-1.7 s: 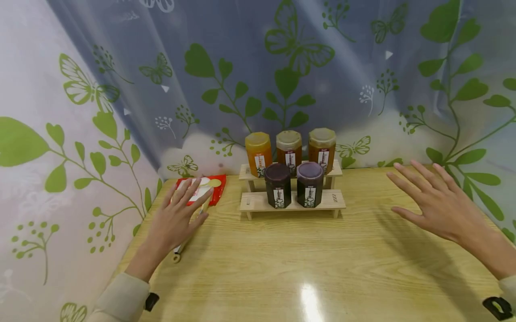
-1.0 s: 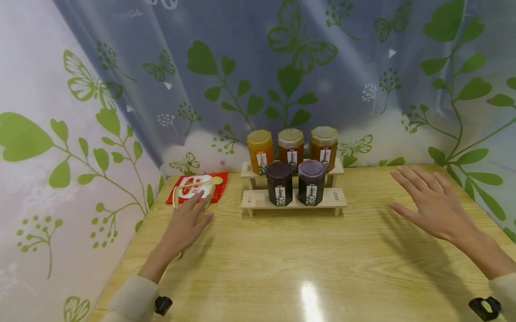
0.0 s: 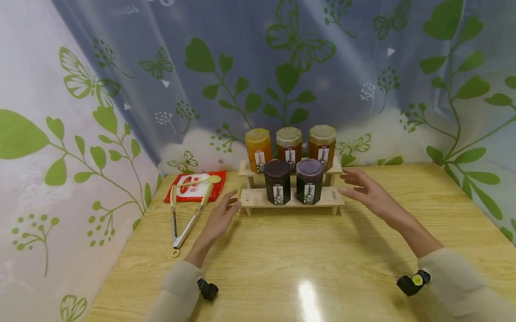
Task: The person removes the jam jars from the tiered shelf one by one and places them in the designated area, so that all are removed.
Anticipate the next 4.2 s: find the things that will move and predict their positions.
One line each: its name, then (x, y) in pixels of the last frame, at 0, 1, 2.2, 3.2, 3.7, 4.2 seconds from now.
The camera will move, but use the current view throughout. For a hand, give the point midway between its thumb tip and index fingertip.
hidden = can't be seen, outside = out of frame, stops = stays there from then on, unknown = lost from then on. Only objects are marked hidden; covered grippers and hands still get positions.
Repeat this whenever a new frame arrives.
dark jam jar with light purple lid: (310, 182) (309, 181) (310, 182) (329, 184) (345, 181) (369, 178)
left hand: (240, 194) (251, 191) stops
right hand: (338, 178) (310, 181) (307, 180) (324, 182) (338, 178) (360, 172)

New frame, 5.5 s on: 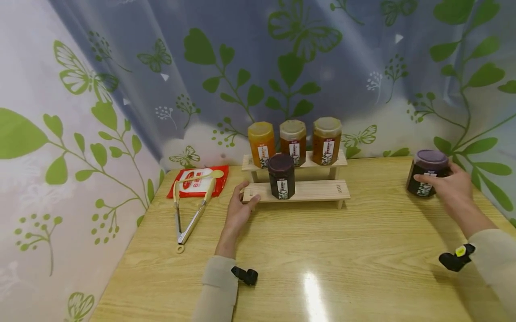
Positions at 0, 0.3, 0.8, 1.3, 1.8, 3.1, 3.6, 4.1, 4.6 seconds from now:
right hand: (422, 165) (424, 165) (425, 165) (425, 166) (427, 154) (365, 165) (339, 177) (325, 177) (303, 179)

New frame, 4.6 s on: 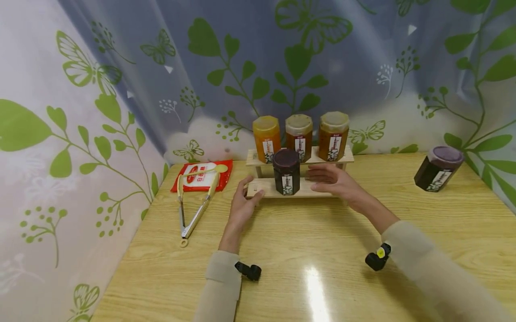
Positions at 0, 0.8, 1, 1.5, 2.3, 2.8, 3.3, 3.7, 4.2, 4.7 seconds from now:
dark jam jar with dark purple lid: (286, 172) (287, 171) (287, 172) (290, 174) (313, 175) (341, 171) (371, 172) (389, 166) (395, 170) (391, 172)
right hand: (308, 175) (286, 175) (283, 174) (285, 174) (308, 175) (332, 172) (360, 170) (377, 164) (385, 167) (382, 168)

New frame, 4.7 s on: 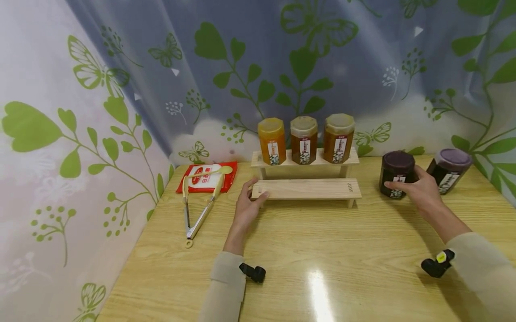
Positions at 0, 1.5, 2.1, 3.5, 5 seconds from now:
amber jam jar with pale yellow lid: (339, 138) (339, 138) (339, 138) (338, 138) (349, 145)
right hand: (388, 170) (391, 166) (393, 147) (335, 142) (341, 146)

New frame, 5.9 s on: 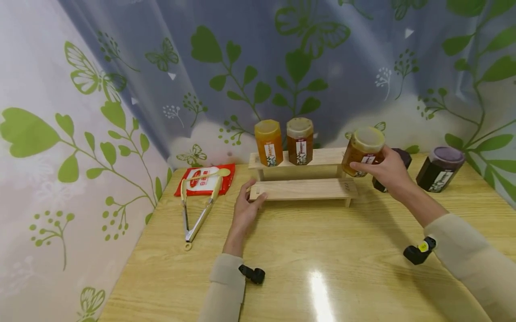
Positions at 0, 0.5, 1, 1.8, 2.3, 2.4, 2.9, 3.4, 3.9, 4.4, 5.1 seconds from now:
amber jam jar with pale yellow lid: (363, 152) (375, 155) (378, 173) (414, 192) (443, 192) (449, 192) (462, 194) (463, 195) (460, 195) stops
right hand: (352, 154) (362, 157) (368, 173) (402, 192) (429, 194) (434, 194) (443, 188) (442, 191) (461, 172) (458, 150) (386, 144)

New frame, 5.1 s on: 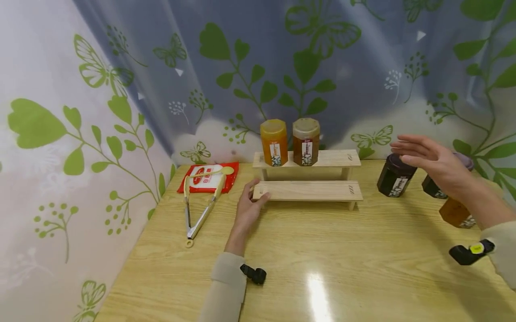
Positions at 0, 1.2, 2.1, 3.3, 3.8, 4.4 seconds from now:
reddish-brown jam jar with whitish lid: (306, 141) (306, 141) (306, 143) (323, 159) (337, 166) (370, 181)
right hand: (393, 148) (319, 146) (302, 144) (315, 159) (328, 166) (359, 177)

